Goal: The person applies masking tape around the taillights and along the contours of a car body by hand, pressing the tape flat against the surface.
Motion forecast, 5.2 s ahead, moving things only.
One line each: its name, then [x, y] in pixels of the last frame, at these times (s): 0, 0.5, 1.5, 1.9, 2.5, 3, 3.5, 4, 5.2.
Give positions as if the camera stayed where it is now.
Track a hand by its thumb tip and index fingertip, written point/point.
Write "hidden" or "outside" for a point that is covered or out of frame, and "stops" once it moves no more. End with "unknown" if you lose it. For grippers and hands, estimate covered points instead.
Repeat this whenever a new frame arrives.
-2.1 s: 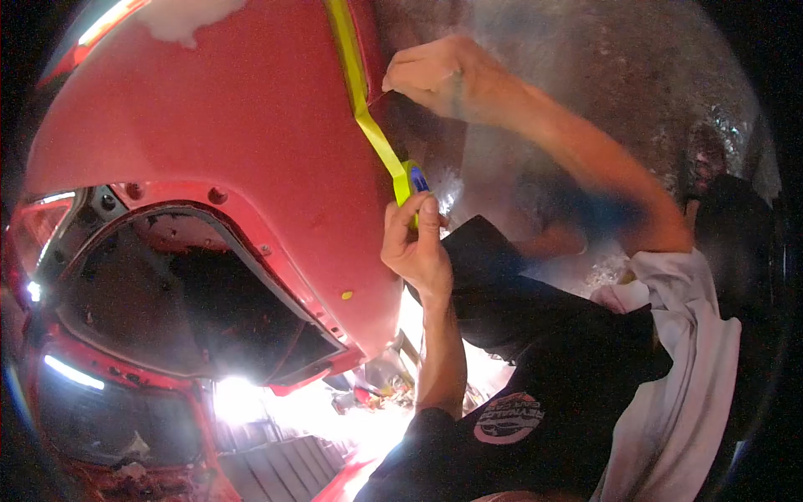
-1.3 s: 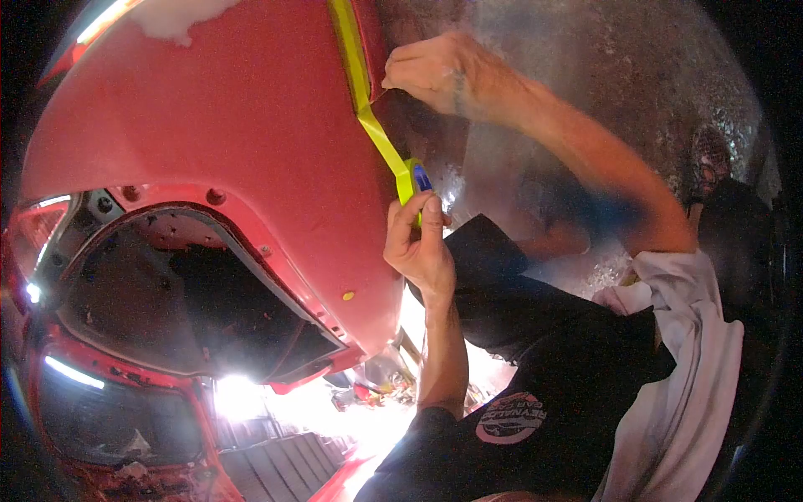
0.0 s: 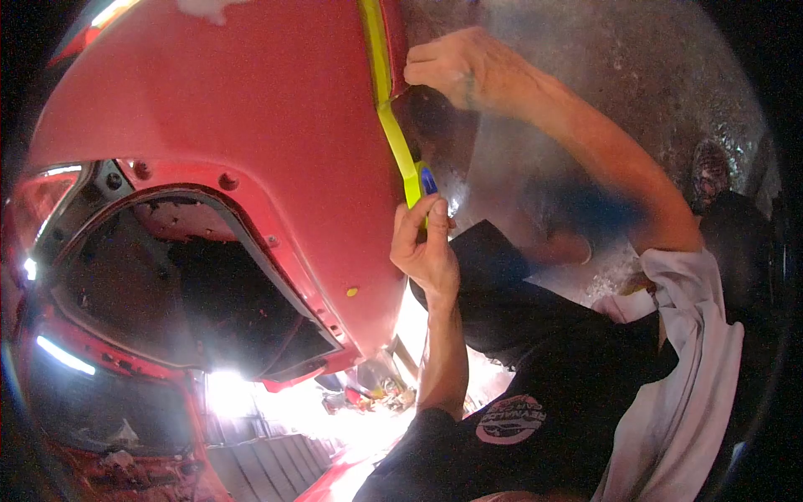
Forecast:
yellow masking tape roll: [422, 191] [420, 193] [420, 193] [420, 192] [414, 198] [408, 204] [438, 255] [451, 265] [397, 229]
small metal cutter blade: [399, 93] [401, 93] [400, 95] [400, 95] [397, 94] [401, 90] [435, 63] [410, 74] [447, 159]
left hand: [440, 203]/[438, 196] [440, 207]/[436, 200] [441, 205]/[436, 198] [441, 206]/[437, 197] [435, 212]/[430, 202] [425, 213]/[422, 203] [453, 261]/[450, 253] [466, 278]/[463, 270] [406, 240]/[381, 212]
right hand: [429, 79]/[411, 78] [431, 79]/[415, 75] [427, 89]/[420, 87] [431, 87]/[412, 84] [426, 86]/[404, 81] [433, 83]/[412, 80] [419, 90]/[429, 80] [382, 103]/[409, 68] [429, 179]/[412, 180]

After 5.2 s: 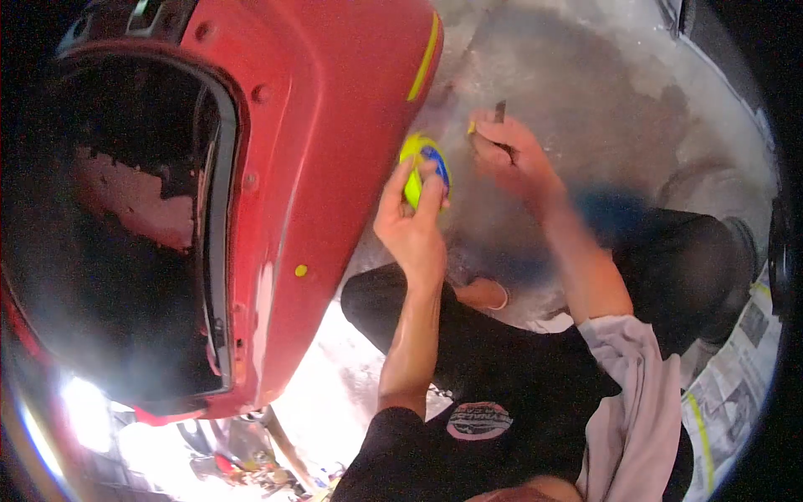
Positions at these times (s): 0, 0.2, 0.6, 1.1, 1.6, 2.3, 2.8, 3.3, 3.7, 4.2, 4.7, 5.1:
yellow masking tape roll: [424, 173] [418, 183] [390, 223] [398, 231] [405, 242] [420, 250] [422, 240] [449, 246] [483, 274] [465, 262] [454, 250] [430, 250]
small metal cutter blade: [499, 115] [478, 142] [471, 177] [471, 190] [463, 198] [449, 213] [492, 198] [555, 219] [601, 236] [701, 272] [696, 261] [700, 251]
left hand: [433, 180]/[413, 160] [428, 185]/[403, 161] [396, 229]/[379, 211] [398, 232]/[390, 216] [399, 228]/[403, 222] [413, 231]/[424, 226] [410, 227]/[421, 210] [453, 231]/[464, 231] [478, 262]/[488, 259] [449, 252]/[456, 235] [441, 251]/[442, 227] [416, 255]/[411, 227]
right hand: [482, 125]/[467, 127] [444, 165]/[435, 167] [423, 199]/[418, 188] [414, 215]/[414, 210] [408, 219]/[406, 212] [420, 232]/[419, 220] [440, 226]/[440, 221] [463, 243]/[457, 230] [566, 249]/[572, 232] [688, 276]/[687, 280] [683, 263]/[681, 269] [689, 254]/[687, 257]

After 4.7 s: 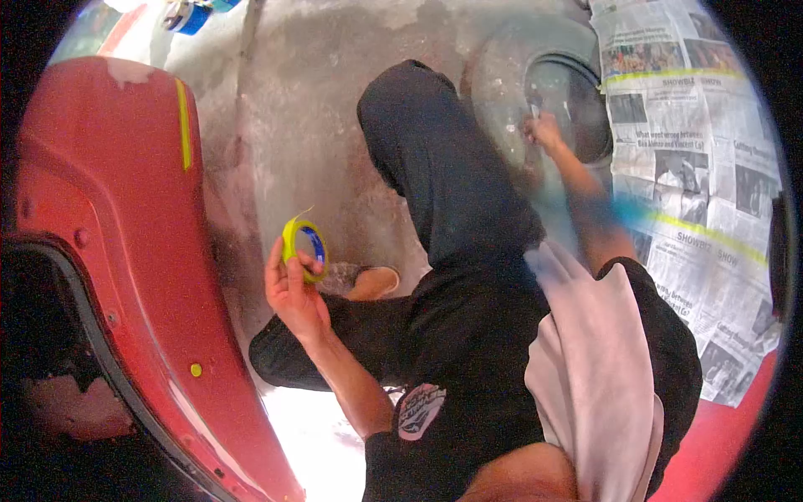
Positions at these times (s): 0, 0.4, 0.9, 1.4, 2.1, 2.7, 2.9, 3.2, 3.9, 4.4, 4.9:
yellow masking tape roll: [304, 250] [283, 265] [270, 281] [263, 301] [280, 279] [269, 285] [252, 304] [239, 288] [241, 227] [267, 210] [275, 214]
small metal cutter blade: [534, 110] [531, 99] [415, 40] [177, 20] [78, 339] [80, 298] stops
pale gray cloth: [595, 376] [595, 376] [595, 376] [595, 376] [595, 376] [595, 376] [595, 376] [595, 376] [555, 322] [544, 465] [456, 457]
left hand: [291, 258]/[280, 238] [274, 278]/[256, 259] [280, 288]/[263, 271] [270, 304]/[250, 289] [286, 280]/[268, 267] [276, 291]/[259, 279] [265, 309]/[249, 300] [270, 300]/[249, 292] [481, 412]/[499, 369] outside outside
right hand: [522, 120]/[525, 126] [521, 107]/[521, 111] [483, 56]/[482, 49] [138, 88]/[150, 75] [85, 361]/[83, 354] [83, 407]/[87, 395] [145, 365]/[155, 347] [254, 315]/[251, 300] [267, 243]/[269, 224] [291, 224]/[285, 206] [305, 235]/[297, 223]

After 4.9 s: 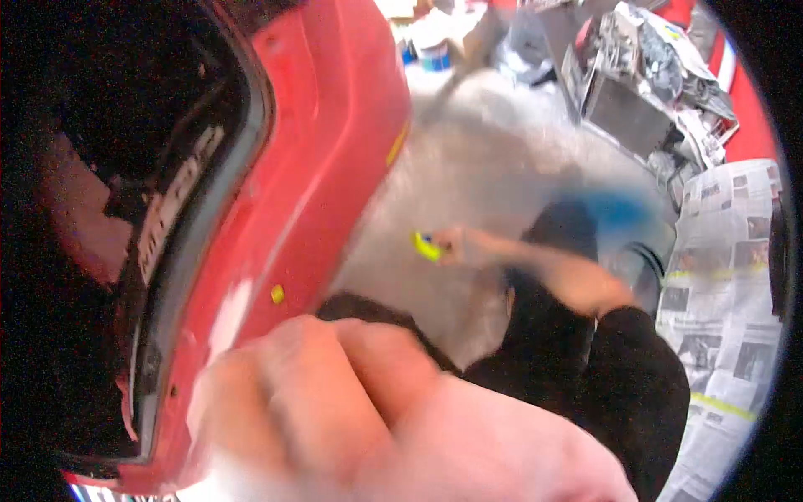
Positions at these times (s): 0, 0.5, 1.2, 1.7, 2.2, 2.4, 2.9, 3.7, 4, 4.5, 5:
yellow masking tape roll: [428, 246] [428, 243] [398, 152] [385, 121] [373, 99] [365, 68] [356, 41] [367, 16] [370, 10] [377, 9] [382, 9]
pale gray cloth: [514, 452] [439, 431] [543, 265] stops
left hand: outside outside [334, 185]/[320, 163] [336, 125]/[336, 120] [315, 99]/[313, 96] [302, 63]/[302, 62] outside outside outside outside outside
right hand: [440, 273]/[436, 264] [442, 261]/[436, 246] [430, 178]/[420, 153] [422, 140]/[410, 119] [400, 119]/[388, 93] [386, 90]/[381, 70] [362, 71]/[364, 53] [369, 36]/[380, 12] [373, 25]/[379, 4] [379, 24]/[385, 3] [379, 24]/outside

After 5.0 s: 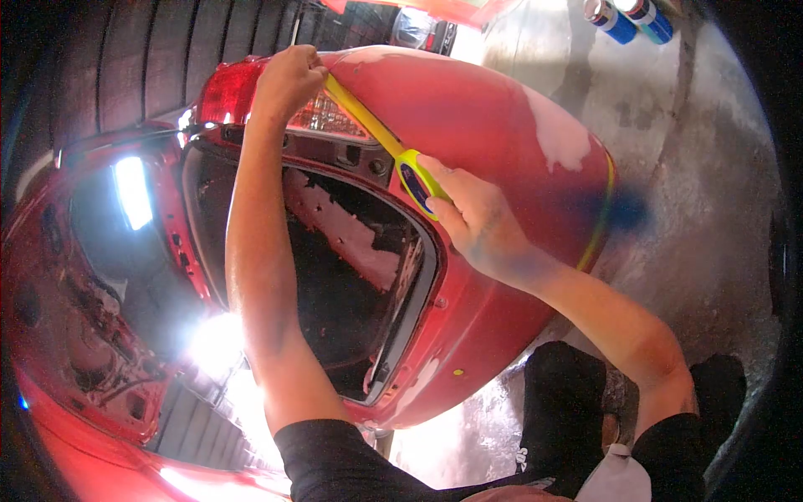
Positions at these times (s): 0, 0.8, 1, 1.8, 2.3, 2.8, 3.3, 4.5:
yellow masking tape roll: [423, 184] [422, 183] [420, 185] [426, 190] [429, 206] [427, 210] [434, 194] hidden
left hand: [324, 68]/[317, 67] [314, 84]/[323, 74] [315, 97]/[328, 73] [316, 100]/[328, 74] [322, 111]/[333, 83] [321, 108]/[334, 82] [322, 108]/[335, 83] [327, 96]/[327, 73]
right hand: [435, 203]/[425, 158] [435, 211]/[422, 165] [431, 228]/[412, 183] [431, 224]/[434, 197] [431, 237]/[433, 200] [432, 248]/[429, 200] [440, 226]/[440, 194] [440, 225]/[446, 207]

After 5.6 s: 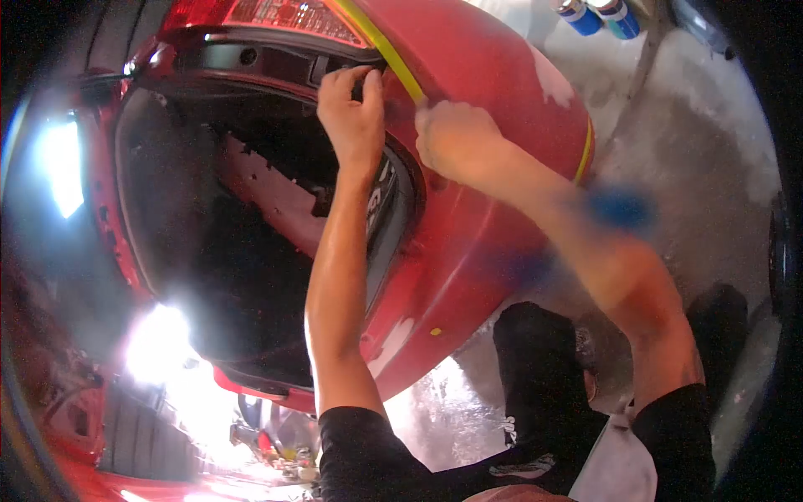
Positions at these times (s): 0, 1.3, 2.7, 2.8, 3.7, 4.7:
yellow masking tape roll: hidden [448, 160] [510, 218] [510, 219] [492, 86] [375, 70]
left hand: [375, 75]/[367, 67] [395, 98]/[404, 100] [391, 53]/[392, 63] [390, 53]/[389, 62] [388, 61]/[380, 68] [374, 83]/[380, 82]
right hand: [429, 135]/[432, 131] [435, 145]/[418, 107] [507, 226]/[486, 198] [507, 225]/[486, 197] [474, 95]/[451, 68] [377, 54]/[309, 30]

